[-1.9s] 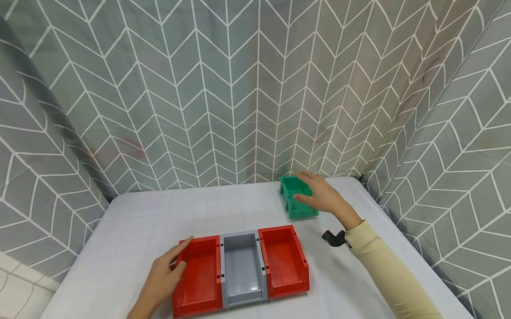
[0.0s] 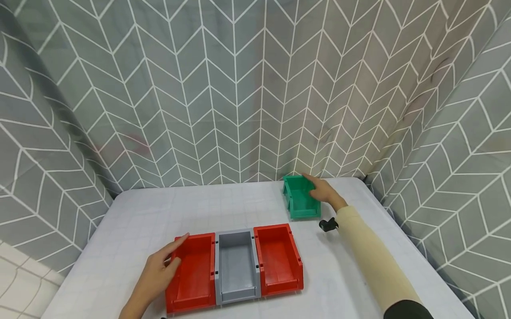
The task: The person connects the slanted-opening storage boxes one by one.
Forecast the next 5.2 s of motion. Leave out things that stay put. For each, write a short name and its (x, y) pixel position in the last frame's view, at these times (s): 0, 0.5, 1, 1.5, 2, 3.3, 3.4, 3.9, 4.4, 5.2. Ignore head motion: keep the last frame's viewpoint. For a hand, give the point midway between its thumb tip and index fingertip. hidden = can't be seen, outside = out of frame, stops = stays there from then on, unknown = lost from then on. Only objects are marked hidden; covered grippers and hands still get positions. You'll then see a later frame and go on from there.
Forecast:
green storage box: (302, 197) (304, 195) (304, 195) (307, 201) (310, 210) (314, 227) (314, 228) (316, 233) (317, 238) (313, 242)
right hand: (307, 183) (310, 180) (311, 178) (313, 183) (316, 190) (319, 206) (319, 206) (320, 211) (321, 217) (317, 222)

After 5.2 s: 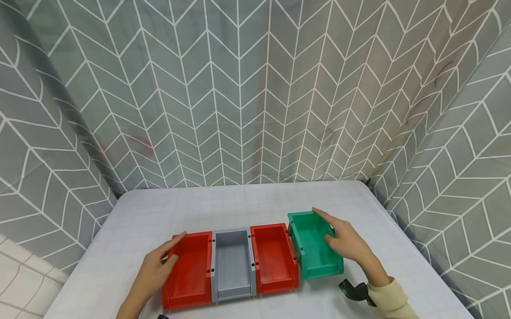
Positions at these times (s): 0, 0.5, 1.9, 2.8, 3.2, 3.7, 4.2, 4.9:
right hand: (320, 224) (316, 223) (291, 230) stops

